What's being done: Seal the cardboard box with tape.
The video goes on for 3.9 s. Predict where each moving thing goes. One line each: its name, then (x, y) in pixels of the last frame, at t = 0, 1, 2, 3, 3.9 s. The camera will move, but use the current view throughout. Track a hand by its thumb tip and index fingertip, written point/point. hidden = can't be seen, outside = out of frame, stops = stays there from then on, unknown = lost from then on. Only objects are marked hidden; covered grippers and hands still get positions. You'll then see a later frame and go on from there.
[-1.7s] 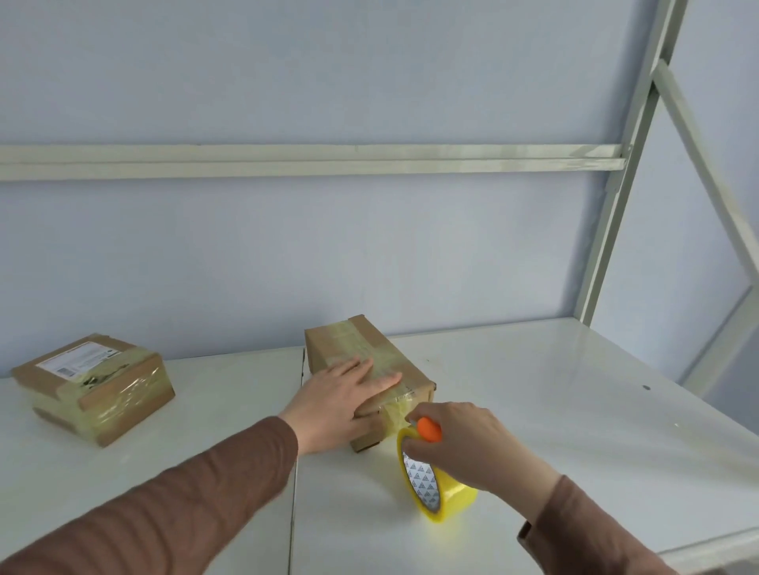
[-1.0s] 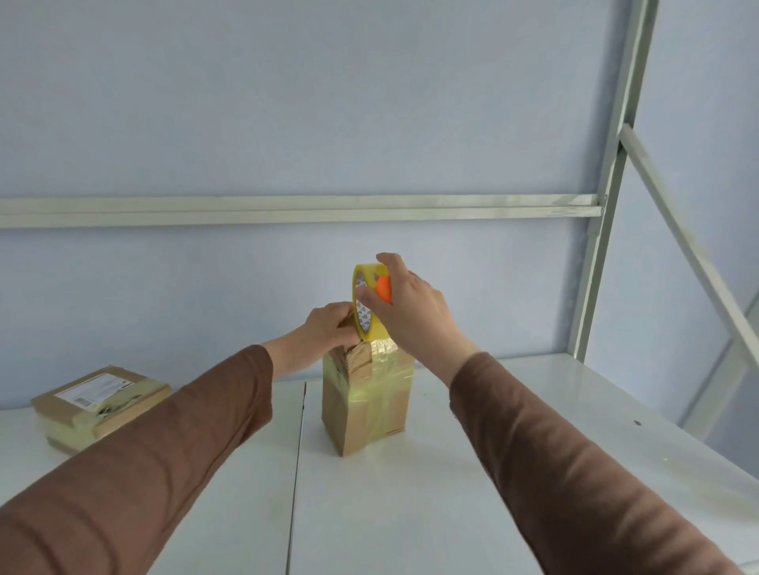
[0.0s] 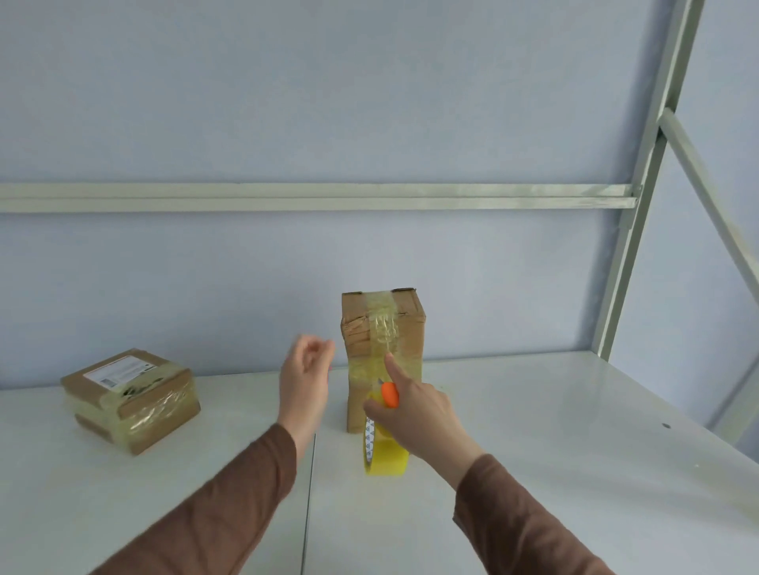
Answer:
yellow tape roll: (384, 436) (372, 428) (324, 468) (210, 502) (210, 502)
orange carrot-shaped cutter: (389, 395) (404, 352) (379, 385) (282, 527) (282, 527)
left hand: (337, 338)/(331, 350) (388, 375)/(403, 386) (362, 413)/(376, 420) (330, 423)/(315, 350) (382, 345)/(353, 301)
right hand: (368, 396)/(385, 346) (401, 356)/(412, 349) (346, 409)/(371, 378) (355, 400)/(357, 395) (384, 348)/(397, 299)

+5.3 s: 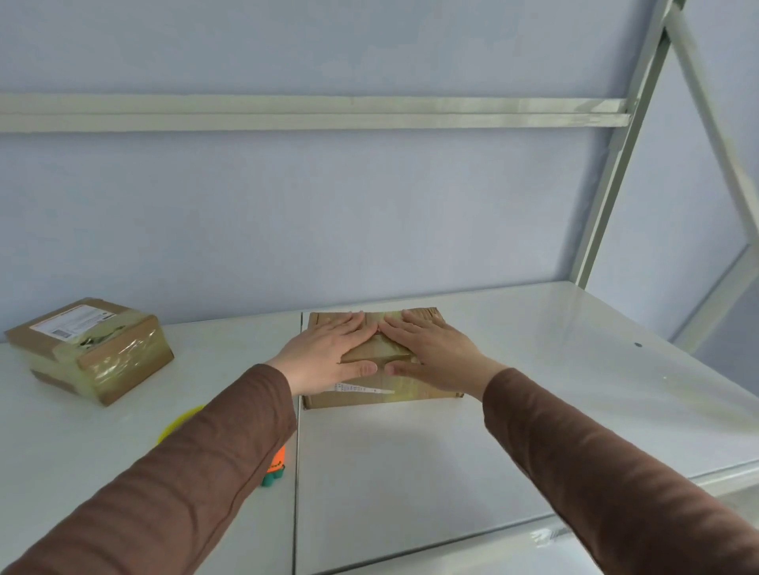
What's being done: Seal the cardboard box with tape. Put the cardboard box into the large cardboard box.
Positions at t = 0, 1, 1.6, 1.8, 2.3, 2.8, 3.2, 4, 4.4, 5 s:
long taped cardboard box: (379, 358) (388, 360) (389, 362) (391, 364) (391, 367) (394, 348) (393, 369) (389, 368) (408, 367) (463, 334)
left hand: (376, 363)/(374, 317) (332, 327)/(312, 323) (346, 327)/(323, 314) (373, 319)/(376, 289) (392, 336)/(381, 301) (325, 292)/(314, 296) (352, 335)/(333, 303) (353, 340)/(335, 321) (378, 348)/(360, 348) (444, 366)/(428, 332)
right hand: (385, 363)/(381, 318) (455, 314)/(464, 316) (428, 319)/(449, 310) (426, 316)/(428, 288) (417, 322)/(411, 306) (458, 296)/(460, 311) (448, 327)/(442, 297) (427, 357)/(429, 316) (452, 334)/(447, 342) (488, 354)/(482, 330)

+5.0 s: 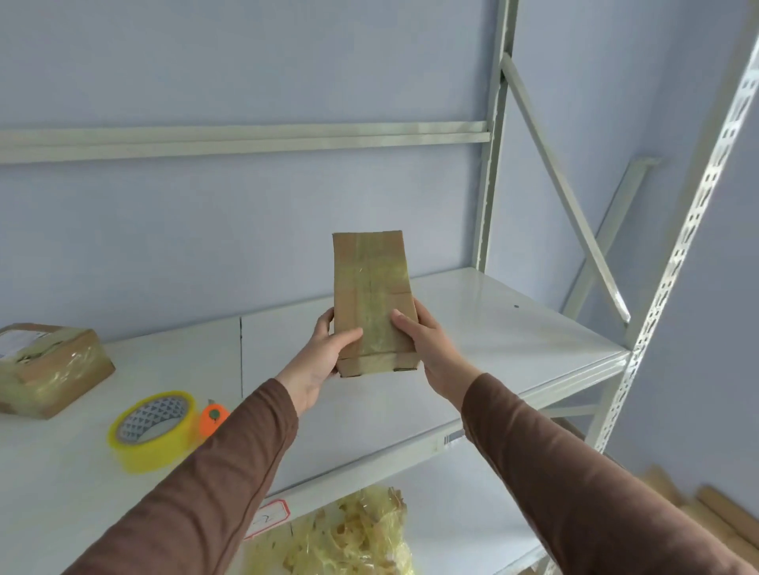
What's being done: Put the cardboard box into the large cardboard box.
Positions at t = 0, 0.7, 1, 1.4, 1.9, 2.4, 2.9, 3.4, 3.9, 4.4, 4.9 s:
long taped cardboard box: (374, 303) (708, 364) outside outside outside outside outside outside outside outside outside
left hand: (360, 328)/(348, 306) (674, 455)/(633, 383) outside outside outside outside outside outside outside outside outside
right hand: (390, 313)/(386, 297) (752, 444)/outside outside outside outside outside outside outside outside outside outside

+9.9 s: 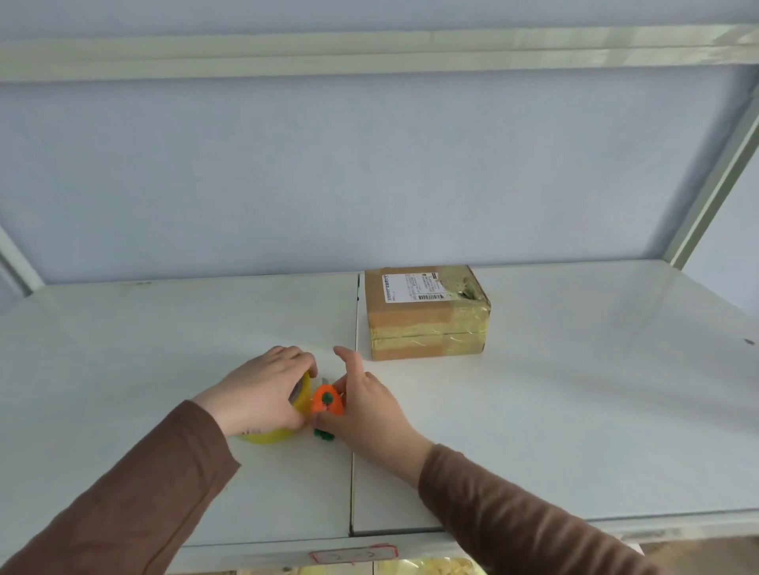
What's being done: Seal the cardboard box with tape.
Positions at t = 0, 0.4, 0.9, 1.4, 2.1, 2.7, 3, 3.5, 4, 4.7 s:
yellow tape roll: (275, 413) (336, 412) (440, 402) (445, 388) (491, 364) (503, 405) (501, 406) (499, 407) (501, 406) (498, 307)
orange carrot-shaped cutter: (327, 405) (383, 373) (473, 345) (573, 325) (535, 369) (530, 361) (528, 362) (523, 367) (527, 367) (551, 289)
left hand: (306, 418)/(319, 372) (378, 394)/(373, 375) (476, 369)/(482, 354) (467, 345)/(458, 351) (476, 269)/(476, 282) (460, 239)/(456, 249) (462, 259)/(453, 267) (451, 255)/(431, 273) (448, 342)/(472, 288) (438, 273)/(468, 252)
right hand: (313, 414)/(333, 349) (373, 382)/(380, 371) (450, 329)/(454, 345) (540, 313)/(551, 336) (502, 355)/(495, 306) (502, 341)/(494, 347) (502, 343)/(493, 351) (500, 349)/(491, 354) (503, 346)/(493, 352) (520, 275)/(520, 250)

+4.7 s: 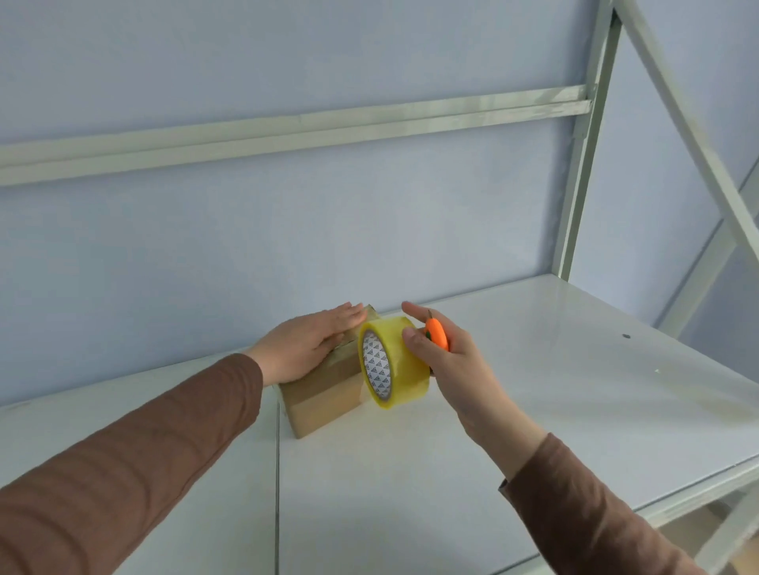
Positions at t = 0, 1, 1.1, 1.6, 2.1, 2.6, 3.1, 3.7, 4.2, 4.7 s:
yellow tape roll: (393, 362) (395, 437) (396, 442) (395, 440) (393, 442) (393, 442) (361, 449) (358, 482) (371, 400) (393, 418)
orange carrot-shaped cutter: (436, 334) (425, 412) (420, 418) (434, 386) (387, 344) (393, 348) (372, 333) (362, 342) (414, 409) (412, 375)
small cardboard box with white label: (328, 379) (323, 361) stops
left hand: (342, 333)/(367, 308) (336, 345)/(368, 331) (335, 344)/(369, 331) (368, 373)/(371, 388) (377, 383)/(398, 392) (375, 387)/(396, 393) (364, 394)/(382, 405) (361, 410)/(379, 422) (363, 337)/(373, 342) (359, 291)/(354, 294)
right hand: (404, 328)/(400, 305) (398, 409)/(389, 381) (393, 414)/(393, 381) (403, 383)/(398, 354) (386, 347)/(386, 342) (396, 345)/(394, 341) (363, 340)/(365, 327) (350, 356)/(365, 337) (382, 393)/(375, 346) (385, 371)/(372, 366)

